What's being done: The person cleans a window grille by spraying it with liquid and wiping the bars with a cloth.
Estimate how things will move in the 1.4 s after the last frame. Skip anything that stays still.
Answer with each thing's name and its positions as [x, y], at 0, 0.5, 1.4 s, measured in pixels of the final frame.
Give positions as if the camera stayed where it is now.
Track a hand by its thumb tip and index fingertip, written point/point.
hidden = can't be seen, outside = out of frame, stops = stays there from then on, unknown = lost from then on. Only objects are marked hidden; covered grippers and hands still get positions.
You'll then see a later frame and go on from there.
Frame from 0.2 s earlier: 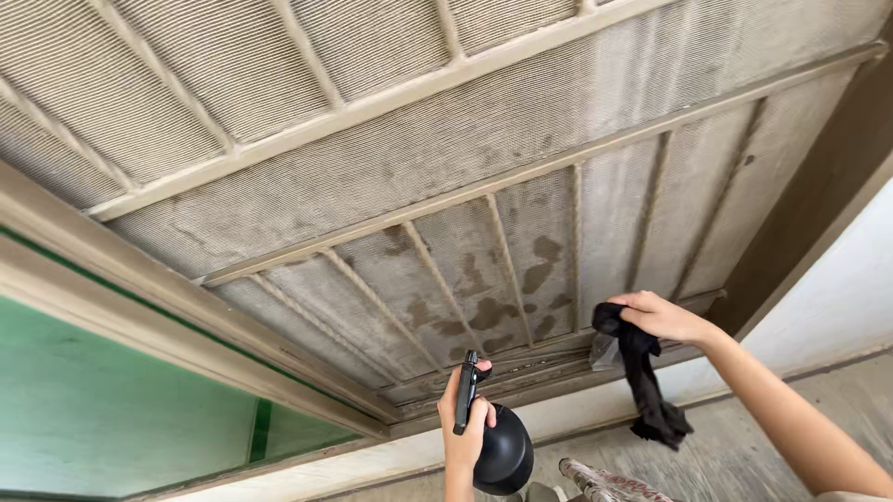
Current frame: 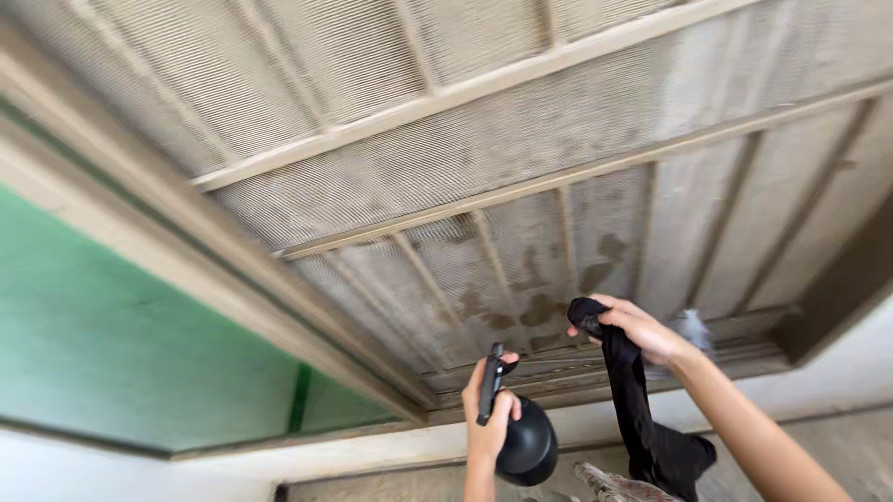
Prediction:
black spray bottle: [519, 430] [454, 406] [479, 413]
black cloth: [635, 404] [503, 420] [521, 431]
left hand: [504, 393]/[507, 361] [437, 377]/[430, 346] [373, 302]/[324, 310]
right hand: [599, 319]/[578, 318] [458, 414]/[453, 356] [464, 414]/[462, 396]

